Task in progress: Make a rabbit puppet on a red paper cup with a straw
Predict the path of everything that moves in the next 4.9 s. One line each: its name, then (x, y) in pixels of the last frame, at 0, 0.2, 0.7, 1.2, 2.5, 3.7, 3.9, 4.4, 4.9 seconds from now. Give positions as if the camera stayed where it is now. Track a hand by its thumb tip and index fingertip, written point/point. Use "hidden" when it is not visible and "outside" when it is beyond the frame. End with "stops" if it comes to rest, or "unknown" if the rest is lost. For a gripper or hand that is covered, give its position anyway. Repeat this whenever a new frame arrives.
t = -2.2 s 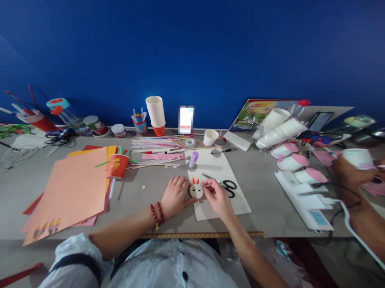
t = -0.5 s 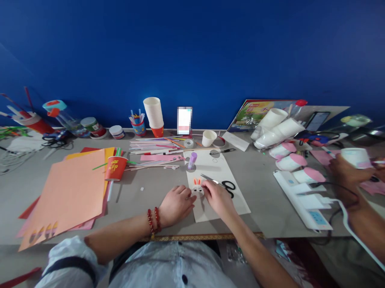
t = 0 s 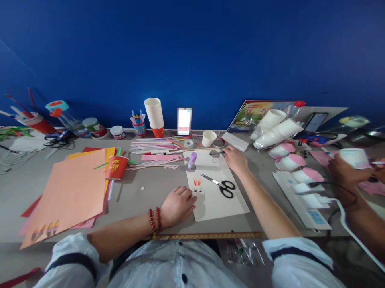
black gel pen: (221, 152) (221, 151) (211, 190) (218, 190) stops
left hand: (194, 207)/(196, 201) (195, 206)/(196, 200) (196, 200)/(196, 196) (197, 199)/(192, 205) (191, 205)/(195, 200) stops
right hand: (226, 154)/(223, 152) (227, 152)/(224, 154) (206, 193)/(206, 194) (203, 190)/(206, 197) (205, 193)/(207, 199) stops

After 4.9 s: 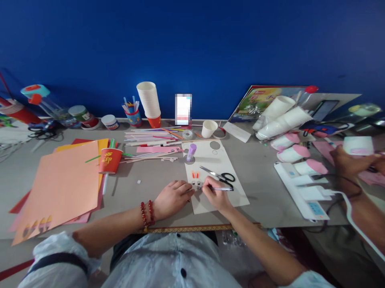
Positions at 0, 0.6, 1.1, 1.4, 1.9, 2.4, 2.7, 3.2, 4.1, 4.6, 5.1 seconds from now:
right hand: (205, 185)/(208, 191) (205, 185)/(208, 191) (204, 185)/(207, 191) (203, 185)/(206, 191) (203, 185)/(206, 191) (206, 184)/(208, 190) (205, 185)/(208, 191) (205, 184)/(209, 190) (207, 181)/(209, 185) (206, 180)/(208, 181) (211, 185)/(212, 184)

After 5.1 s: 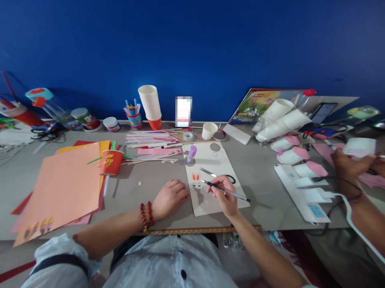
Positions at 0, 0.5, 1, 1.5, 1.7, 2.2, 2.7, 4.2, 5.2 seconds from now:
black gel pen: (225, 190) (210, 203) (206, 223) (213, 219) (214, 221) (215, 217) (210, 217) (212, 150) (212, 150)
white marker with red ends: (151, 147) (151, 147) (151, 147) (151, 147) (151, 147) (151, 147) (151, 147) hidden (218, 188)
red marker cap: (144, 147) (144, 147) (144, 147) (144, 147) (144, 147) (144, 147) (144, 147) hidden (194, 188)
left hand: (189, 196)/(189, 196) (185, 197)/(188, 198) (186, 210)/(190, 210) (191, 214)/(191, 210) (191, 218)/(190, 213) (192, 223)/(186, 215) (189, 227)/(187, 213) (145, 147)/(146, 149) (193, 190)/(194, 189)
right hand: (211, 186)/(212, 186) (196, 200)/(195, 201) (191, 216)/(189, 215) (198, 214)/(197, 215) (198, 213)/(198, 218) (197, 209)/(199, 219) (194, 208)/(184, 212) (211, 167)/(212, 170) (201, 186)/(201, 190)

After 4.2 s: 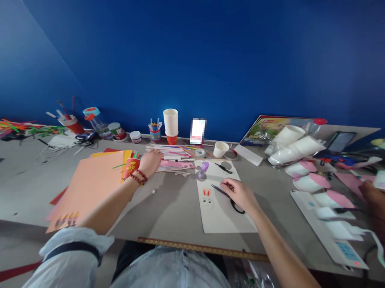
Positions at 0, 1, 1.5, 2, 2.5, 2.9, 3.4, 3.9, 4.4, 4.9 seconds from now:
white marker with red ends: hidden (230, 203) (234, 212) (268, 203) (227, 206) stops
red marker cap: hidden (206, 200) (210, 214) (194, 212) (201, 221) stops
left hand: (162, 158)/(163, 160) (205, 202)/(205, 202) (212, 207)/(204, 222) (197, 214)/(190, 223) (202, 224)/(202, 221) stops
right hand: (222, 184)/(223, 188) (213, 199)/(213, 203) (218, 207)/(220, 217) (249, 195)/(250, 202) (215, 203)/(218, 207) stops

